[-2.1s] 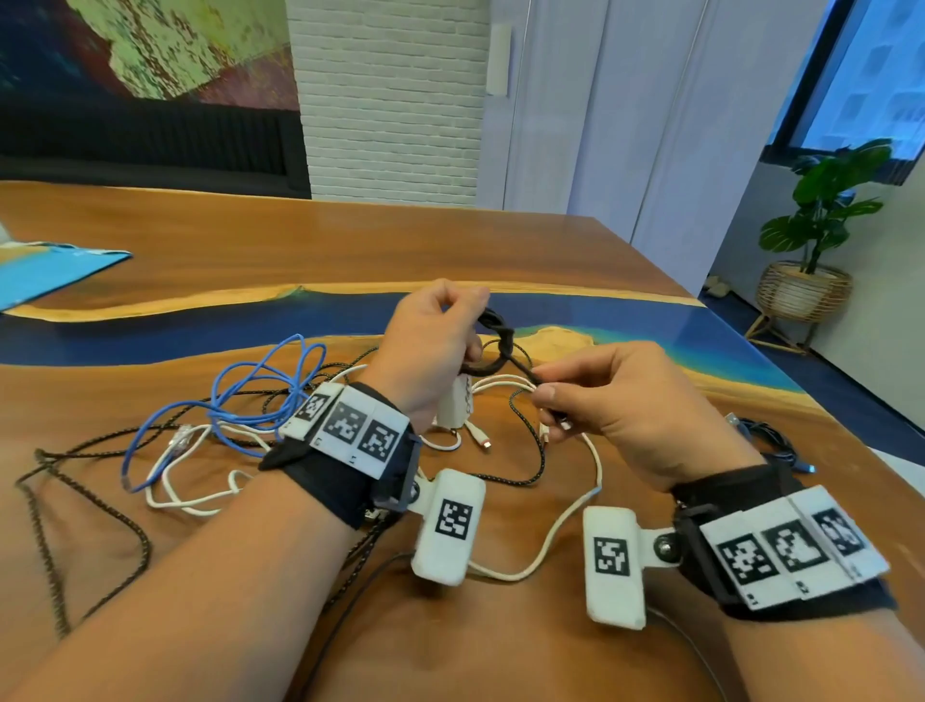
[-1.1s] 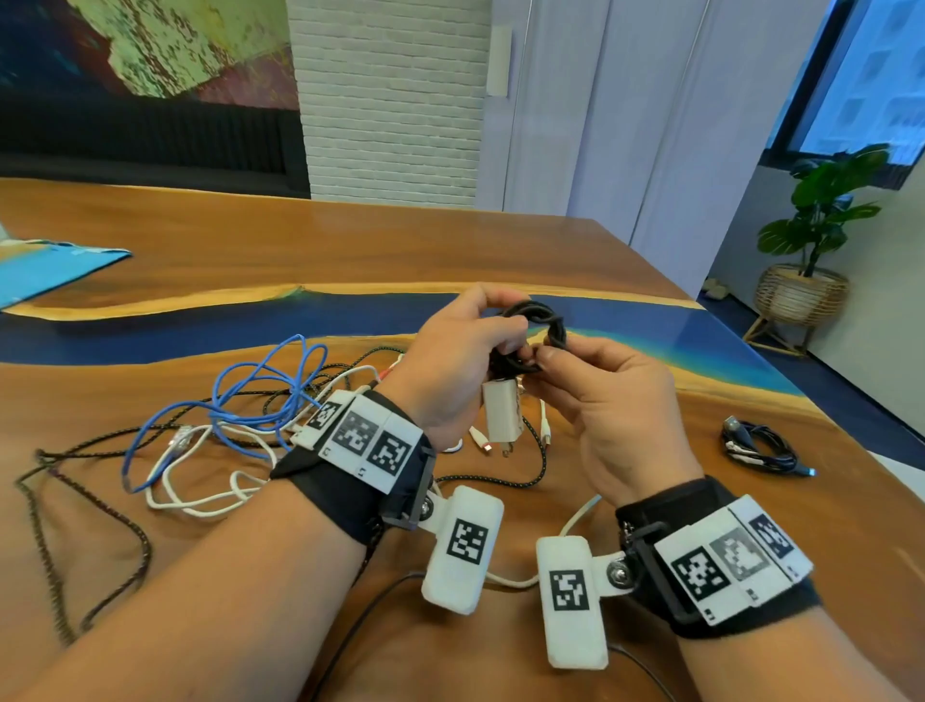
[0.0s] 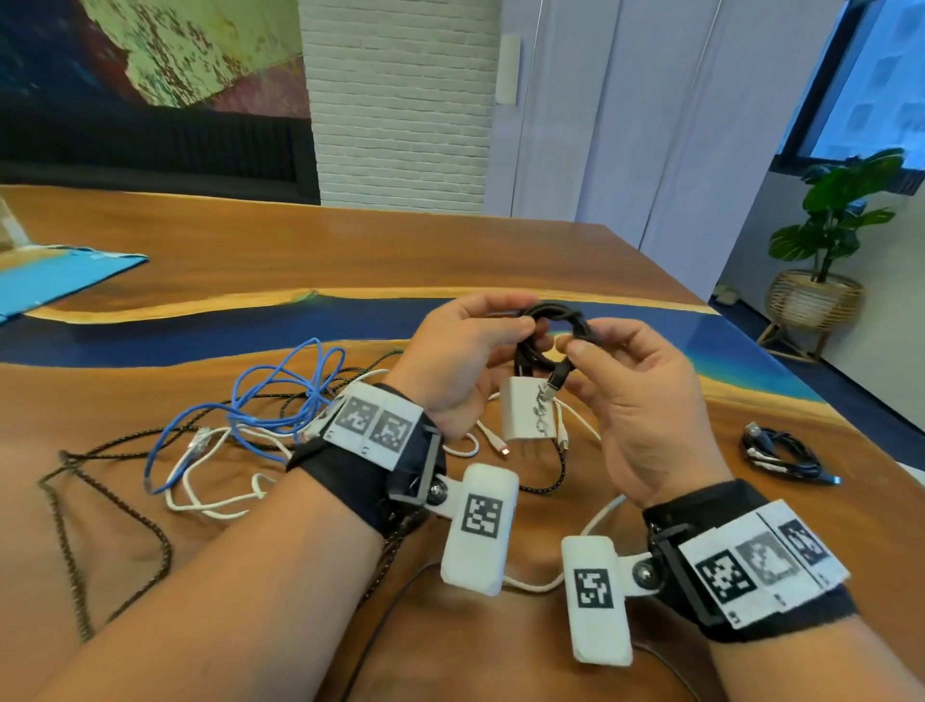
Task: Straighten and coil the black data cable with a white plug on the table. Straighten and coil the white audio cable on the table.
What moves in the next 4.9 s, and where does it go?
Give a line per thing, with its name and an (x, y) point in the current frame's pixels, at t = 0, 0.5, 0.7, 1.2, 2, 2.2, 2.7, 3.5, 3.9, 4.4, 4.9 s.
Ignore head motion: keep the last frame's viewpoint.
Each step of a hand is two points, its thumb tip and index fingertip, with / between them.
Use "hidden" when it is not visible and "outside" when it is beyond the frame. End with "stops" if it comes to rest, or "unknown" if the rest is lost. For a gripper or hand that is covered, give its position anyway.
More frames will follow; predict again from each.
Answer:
black data cable with white plug: (542, 365) (585, 375) (664, 372) (819, 513) hidden hidden hidden (846, 534) stops
white audio cable with red ends: (462, 441) (462, 441) (462, 441) (462, 441) (462, 441) (462, 441) (447, 371) (565, 379) (570, 381) (529, 398) (568, 352)
left hand: (527, 329)/(539, 307) (526, 314)/(542, 308) (500, 315)/(514, 320) (490, 319)/(508, 328) (473, 295)/(491, 309) (469, 295)/(486, 306) (420, 273)/(437, 278) (539, 376)/(557, 363) (516, 319)/(534, 320) (468, 329)/(480, 336) (474, 355)/(466, 356)
right hand: (572, 344)/(582, 330) (576, 345)/(547, 343) (635, 335)/(621, 343) (792, 482)/(793, 489) (534, 441)/(506, 435) (502, 432)/(501, 432) (462, 352)/(466, 358) (613, 347)/(611, 338) (611, 341)/(601, 369) (550, 397)/(534, 402) (656, 329)/(646, 324)

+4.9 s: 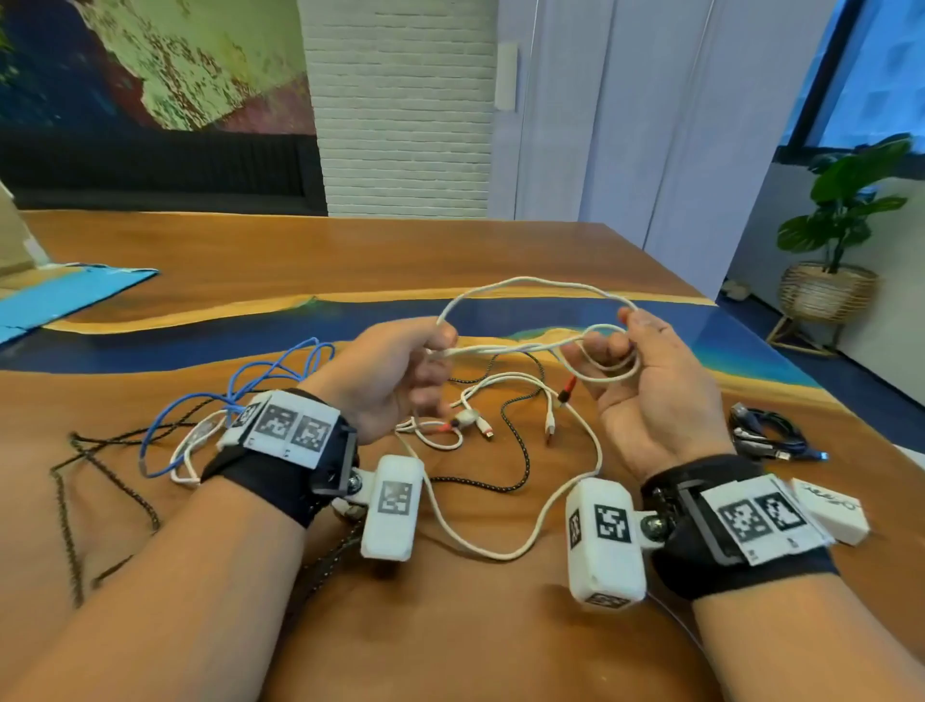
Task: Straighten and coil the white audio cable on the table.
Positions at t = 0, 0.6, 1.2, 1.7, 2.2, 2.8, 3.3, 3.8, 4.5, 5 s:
white audio cable with red ends: (535, 336) (483, 354) (518, 364) (488, 357) (523, 381) (521, 368) (470, 334) (490, 338) (447, 348) (506, 368)
left hand: (452, 345)/(443, 346) (420, 288)/(419, 280) (517, 389)/(520, 371) (447, 293)/(467, 310) (485, 349)/(506, 347) (477, 345)/(510, 341) (396, 282)/(424, 267) (447, 321)/(462, 294) (442, 279)/(461, 272) (476, 271)/(547, 303)
right hand: (628, 314)/(618, 310) (562, 352)/(567, 326) (555, 343)/(568, 329) (551, 382)/(534, 360) (547, 343)/(517, 338) (566, 350)/(568, 329) (610, 328)/(607, 320) (549, 325)/(530, 345) (551, 338)/(556, 306) (539, 321)/(507, 325)

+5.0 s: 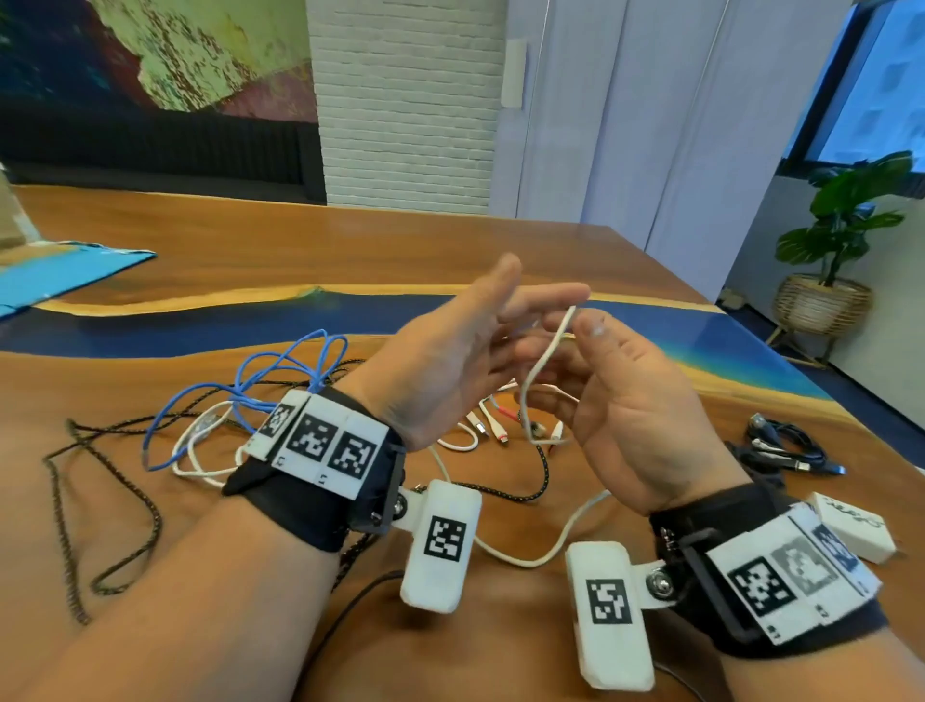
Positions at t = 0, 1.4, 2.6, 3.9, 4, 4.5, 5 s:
white audio cable with red ends: (538, 369) (544, 355) (493, 333) (503, 318) (514, 327) (552, 359) (538, 344)
left hand: (517, 266)/(583, 303) (520, 326)/(554, 390) (454, 254)/(506, 244) (470, 270)/(474, 314) (488, 283)/(486, 330) (535, 318)/(510, 364) (514, 292)/(501, 341)
right hand: (577, 322)/(540, 325) (628, 312)/(611, 309) (538, 383)/(507, 370) (605, 344)/(614, 300) (591, 344)/(598, 301) (648, 304)/(623, 300) (548, 354)/(544, 354)

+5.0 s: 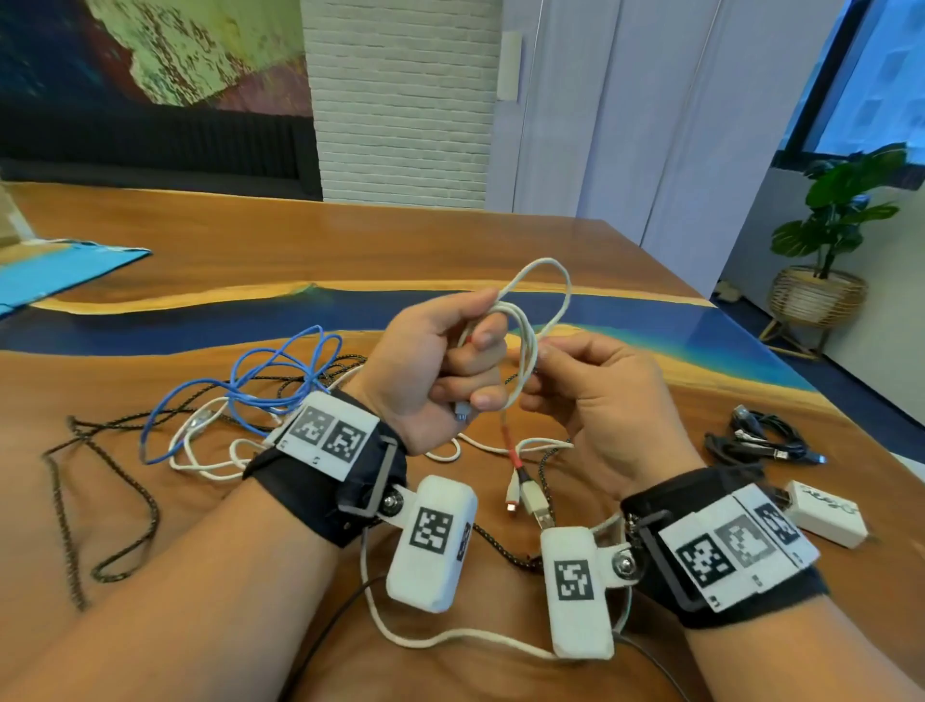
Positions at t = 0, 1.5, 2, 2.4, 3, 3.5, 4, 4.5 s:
white audio cable with red ends: (522, 340) (472, 328) (502, 335) (564, 377) (517, 340) (432, 333) (438, 324) (502, 323)
left hand: (497, 290)/(484, 338) (433, 274)/(447, 311) (467, 283)/(474, 325) (534, 322)/(532, 373) (468, 290)/(488, 329) (393, 282)/(407, 309) (387, 276)/(407, 303) (450, 268)/(470, 307)
right hand: (532, 349)/(529, 349) (598, 330)/(580, 306) (639, 315)/(627, 276) (580, 336)/(576, 308) (508, 366)/(533, 355) (554, 365)/(538, 359) (578, 328)/(564, 319) (593, 315)/(580, 303)

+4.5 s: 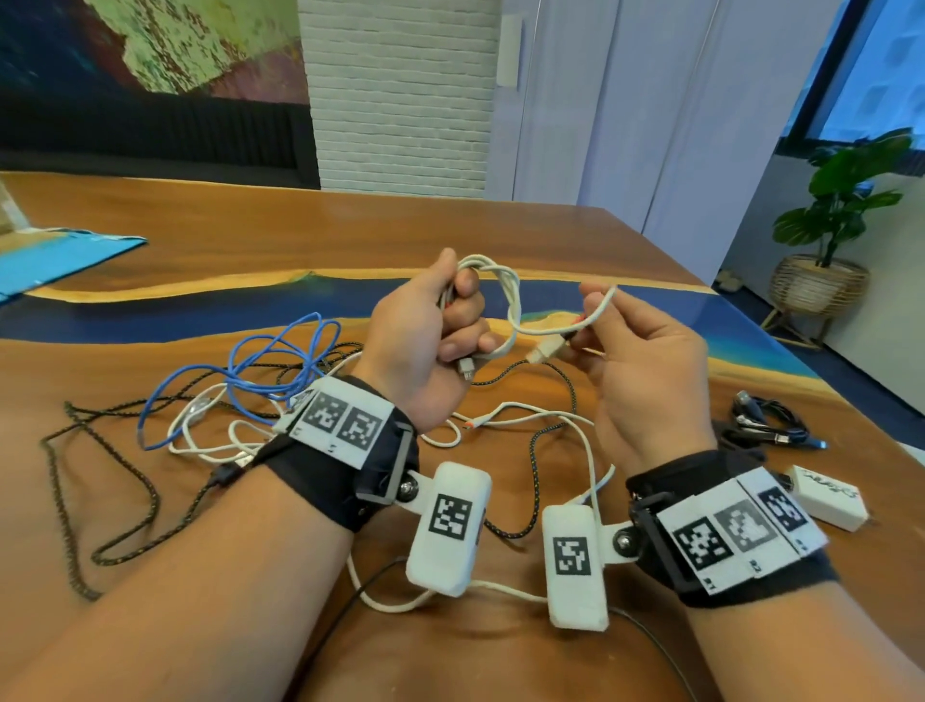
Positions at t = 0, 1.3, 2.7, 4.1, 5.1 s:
white audio cable with red ends: (502, 307) (525, 328) (484, 280) (516, 319) (515, 321)
left hand: (448, 250)/(469, 290) (476, 269)/(498, 314) (442, 248)/(465, 275) (481, 313)/(500, 287) (497, 294)/(507, 275)
right hand: (594, 298)/(581, 286) (487, 370)/(489, 353) (548, 312)/(528, 336) (529, 337)/(520, 329) (531, 344)/(528, 295)

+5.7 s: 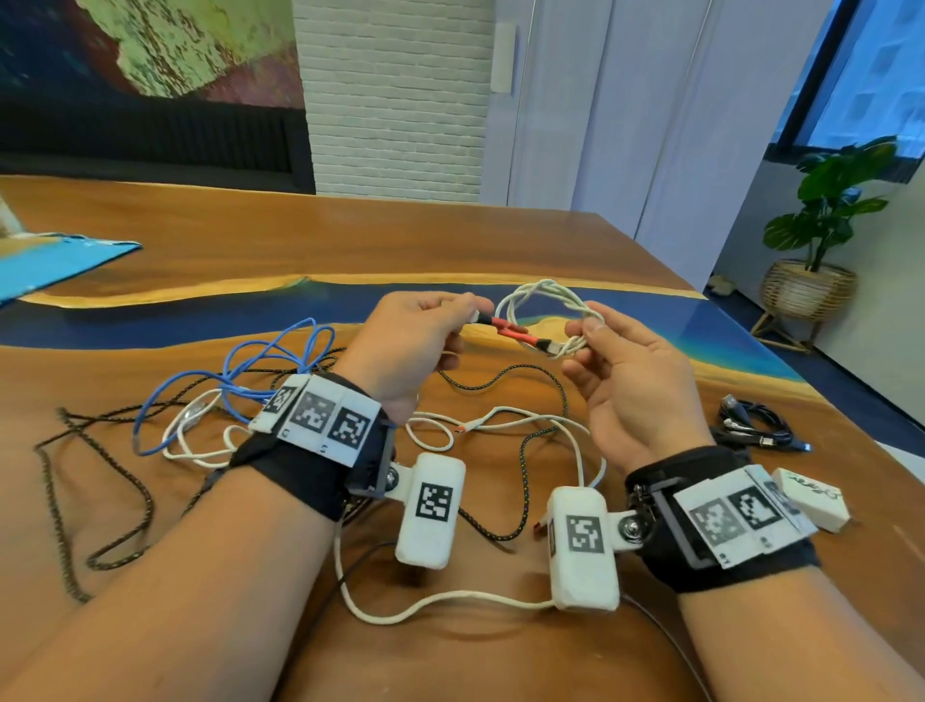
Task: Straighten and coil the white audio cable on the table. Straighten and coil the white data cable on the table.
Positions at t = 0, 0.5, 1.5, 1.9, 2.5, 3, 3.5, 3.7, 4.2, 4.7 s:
white audio cable with red ends: (538, 318) (526, 319) (675, 358) (676, 384) hidden hidden hidden hidden hidden hidden
white data cable: (470, 593) (470, 593) (470, 593) (470, 593) (470, 593) (473, 380) (443, 370) (450, 382) (418, 313) (486, 288)
left hand: (465, 298)/(491, 308) (453, 308)/(460, 301) (450, 292)/(469, 303) (441, 289)/(464, 304) (434, 281)/(455, 301) (478, 318)/(495, 319) (512, 323)/(484, 292) (531, 352)/(539, 362) (410, 254)/(433, 278) (402, 254)/(391, 289)
right hand: (587, 325)/(580, 305) (579, 328)/(569, 307) (720, 344)/(702, 344) (733, 374)/(710, 371) (466, 429)/(452, 389) (553, 172)/(539, 179) (544, 189)/(524, 182) (577, 148)/(562, 140) (592, 265)/(624, 223) (651, 265)/(624, 277)

